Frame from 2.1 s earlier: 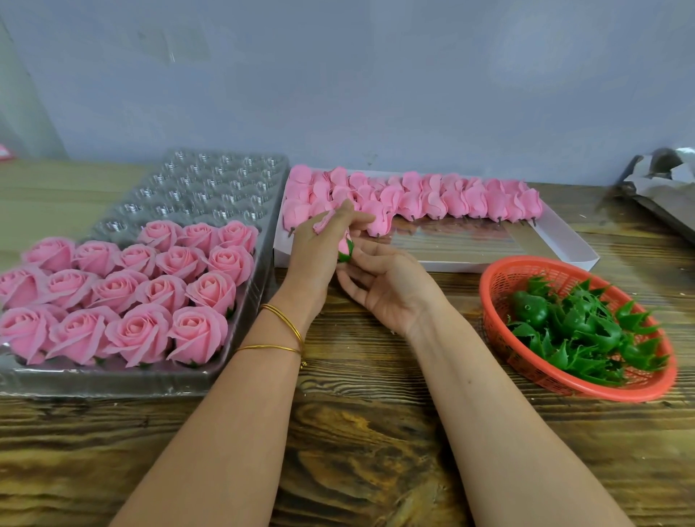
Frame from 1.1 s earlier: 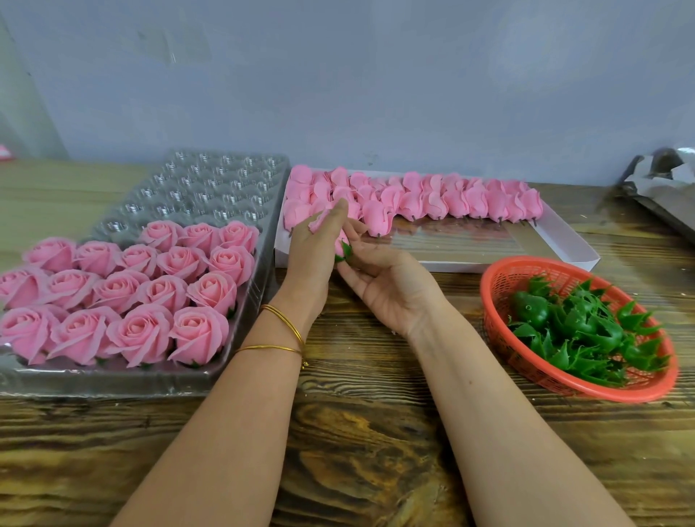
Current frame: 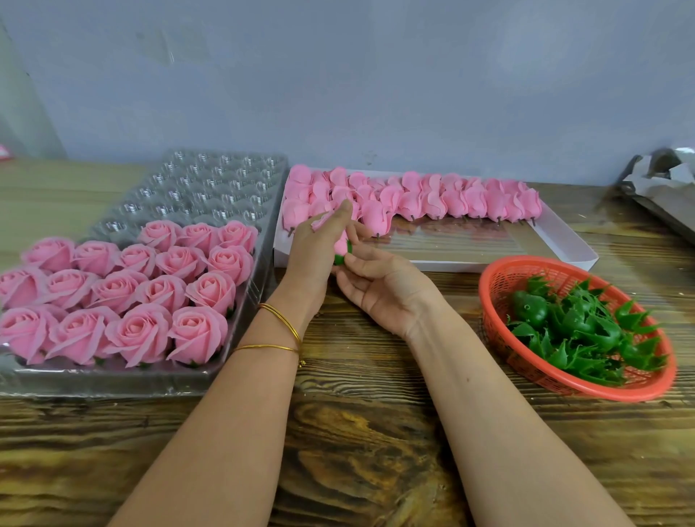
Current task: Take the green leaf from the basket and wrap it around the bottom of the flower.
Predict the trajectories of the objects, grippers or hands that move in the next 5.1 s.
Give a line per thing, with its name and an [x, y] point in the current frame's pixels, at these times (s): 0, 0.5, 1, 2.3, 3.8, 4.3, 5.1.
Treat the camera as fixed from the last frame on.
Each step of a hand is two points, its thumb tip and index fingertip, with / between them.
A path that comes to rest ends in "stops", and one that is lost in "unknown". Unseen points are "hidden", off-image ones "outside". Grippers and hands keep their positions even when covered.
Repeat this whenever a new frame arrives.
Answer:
pink rose with green base: [333, 236] [334, 236] [337, 237] [338, 238] [347, 246] [353, 228] [338, 231]
left hand: [350, 203]/[354, 241] [348, 204]/[367, 227] [354, 202]/[374, 210] [356, 202]/[380, 212] [372, 216]/[392, 235] [390, 243]/[382, 240] [382, 227]/[379, 242]
right hand: [340, 261]/[335, 241] [345, 249]/[337, 252] [341, 259]/[333, 245] [345, 258]/[338, 248] [352, 260]/[339, 244] [364, 253]/[352, 230] [347, 254]/[342, 230]

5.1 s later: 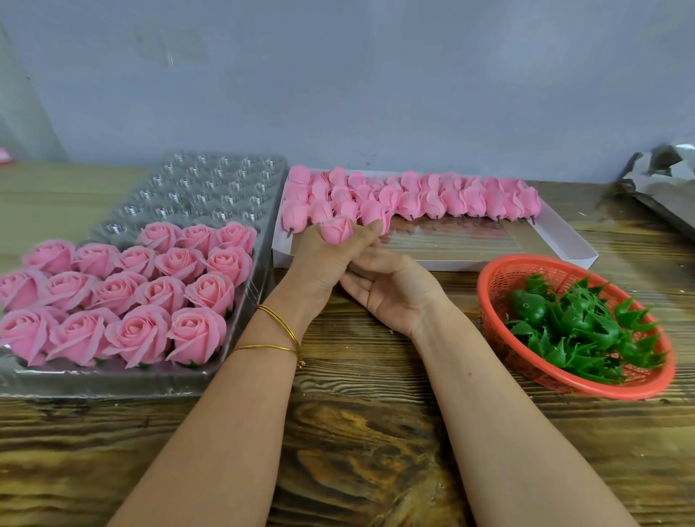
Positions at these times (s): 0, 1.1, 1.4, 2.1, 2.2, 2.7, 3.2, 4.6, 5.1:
pink rose with green base: [337, 231] [354, 241] [351, 240] [351, 235] [352, 236] [346, 240] [354, 251] [341, 235] [358, 245]
left hand: [380, 227]/[377, 242] [375, 237]/[382, 248] [366, 235]/[373, 242] [362, 232]/[376, 241] [363, 235]/[375, 245] [374, 238]/[375, 244] [363, 252]/[375, 254] [347, 232]/[362, 245] [363, 242]/[367, 256]
right hand: [345, 254]/[340, 230] [360, 203]/[349, 218] [332, 212]/[329, 237] [318, 240]/[323, 221] [323, 245]/[325, 220] [350, 214]/[342, 209] [354, 226]/[355, 241] [321, 239]/[330, 210] [369, 202]/[346, 223]

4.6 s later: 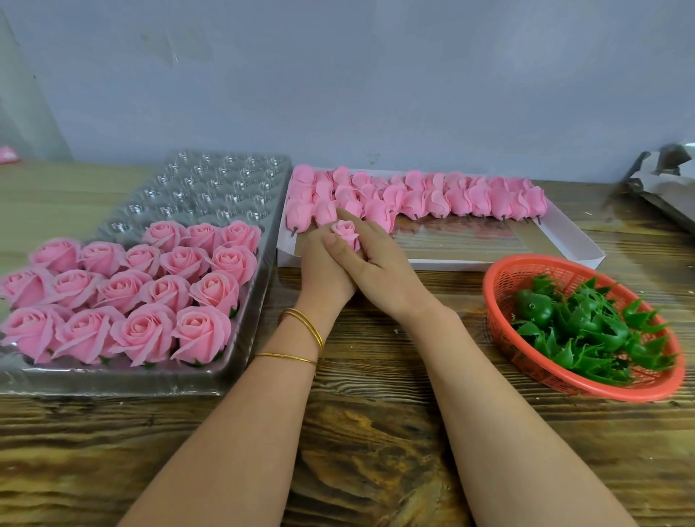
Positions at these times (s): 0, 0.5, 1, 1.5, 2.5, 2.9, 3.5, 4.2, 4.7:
pink rose with green base: [345, 235] [362, 244] [358, 241] [354, 239] [357, 244] stops
left hand: [351, 231]/[367, 245] [367, 241]/[372, 256] [363, 232]/[372, 247] [355, 234]/[366, 252] [376, 238]/[382, 243] [388, 245]/[396, 236] [377, 238]/[396, 234] [377, 244]/[381, 257] [367, 243]/[376, 257]
right hand: [326, 238]/[334, 209] [374, 202]/[350, 222] [346, 220]/[344, 251] [330, 230]/[336, 213] [354, 208]/[335, 219] [351, 215]/[335, 224] [333, 239]/[330, 223] [364, 199]/[360, 234] [352, 227]/[364, 257]

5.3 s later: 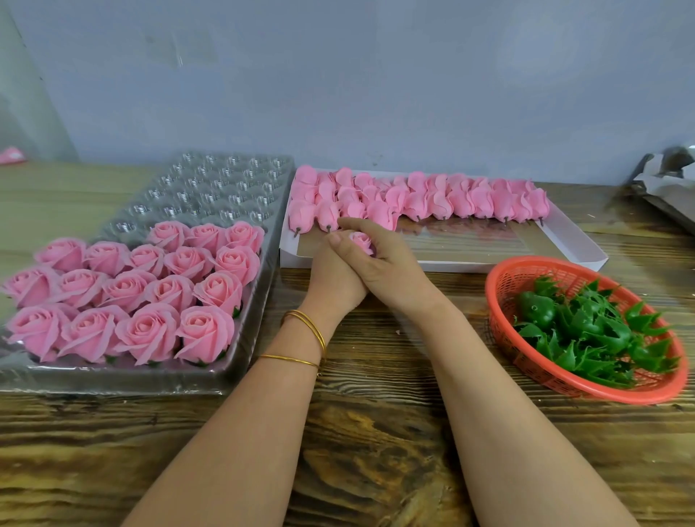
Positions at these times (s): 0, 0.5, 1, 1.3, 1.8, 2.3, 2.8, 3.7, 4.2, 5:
pink rose with green base: [361, 243] [359, 246] [366, 242] [368, 241] [367, 243] [361, 241] [358, 247] [358, 238] [357, 239] [349, 234]
left hand: [370, 236]/[378, 254] [368, 240]/[377, 253] [368, 236]/[378, 250] [368, 235]/[378, 245] [368, 236]/[380, 245] [369, 234]/[378, 254] [364, 243]/[373, 258] [355, 232]/[365, 249] [389, 241]/[383, 248] [389, 248]/[388, 243]
right hand: [328, 235]/[335, 220] [351, 217]/[341, 236] [335, 228]/[330, 225] [338, 229]/[333, 219] [337, 234]/[328, 228] [331, 234]/[345, 220] [355, 215]/[355, 256] [331, 224]/[334, 248] [360, 225]/[357, 216] [354, 229]/[329, 218]

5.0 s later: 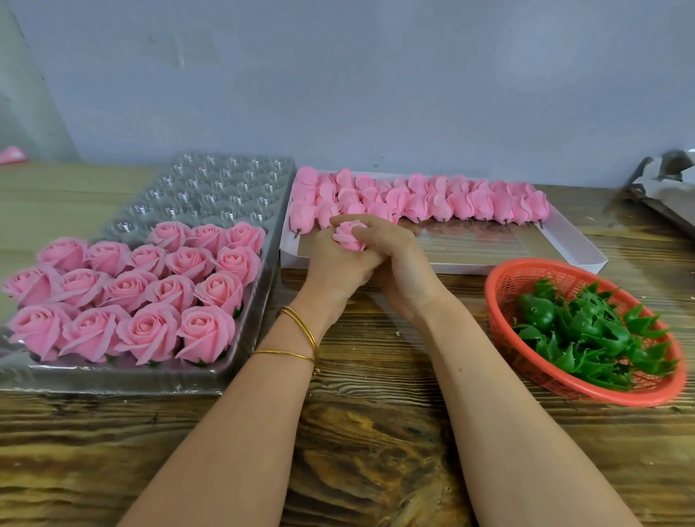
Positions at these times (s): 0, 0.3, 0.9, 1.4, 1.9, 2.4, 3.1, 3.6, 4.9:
pink rose with green base: [350, 236] [348, 235] [345, 233] [336, 225] [334, 223] [344, 228] [349, 223] [349, 231] [348, 237]
left hand: [390, 250]/[389, 245] [387, 250]/[381, 246] [384, 249]/[382, 244] [375, 232]/[364, 232] [376, 223]/[360, 234] [386, 239]/[367, 241] [390, 231]/[367, 203] [375, 217]/[364, 198] [355, 234]/[354, 238]
right hand: [355, 231]/[330, 220] [354, 232]/[329, 217] [359, 241]/[336, 219] [376, 237]/[354, 221] [347, 251]/[336, 242] [350, 260]/[338, 242] [351, 260]/[342, 243] [367, 257]/[353, 234] [361, 254]/[365, 233]

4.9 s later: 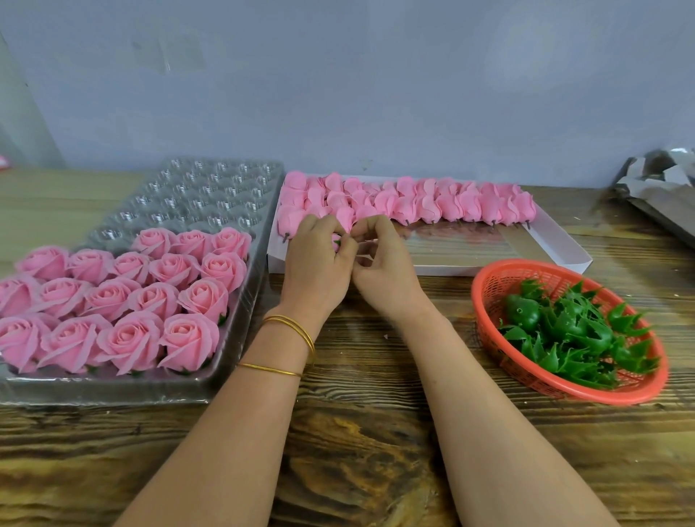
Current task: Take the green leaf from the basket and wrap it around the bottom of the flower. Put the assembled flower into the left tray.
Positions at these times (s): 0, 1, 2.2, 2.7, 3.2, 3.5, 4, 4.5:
pink rose with green base: [336, 241] [139, 170] hidden hidden hidden hidden [115, 243] [115, 243]
left hand: [342, 238]/[342, 242] [164, 174]/[160, 185] unknown
right hand: [349, 257]/[351, 237] [359, 254]/[360, 228] [357, 257]/[350, 243] [357, 257]/[350, 246] [356, 257]/[349, 248] stops

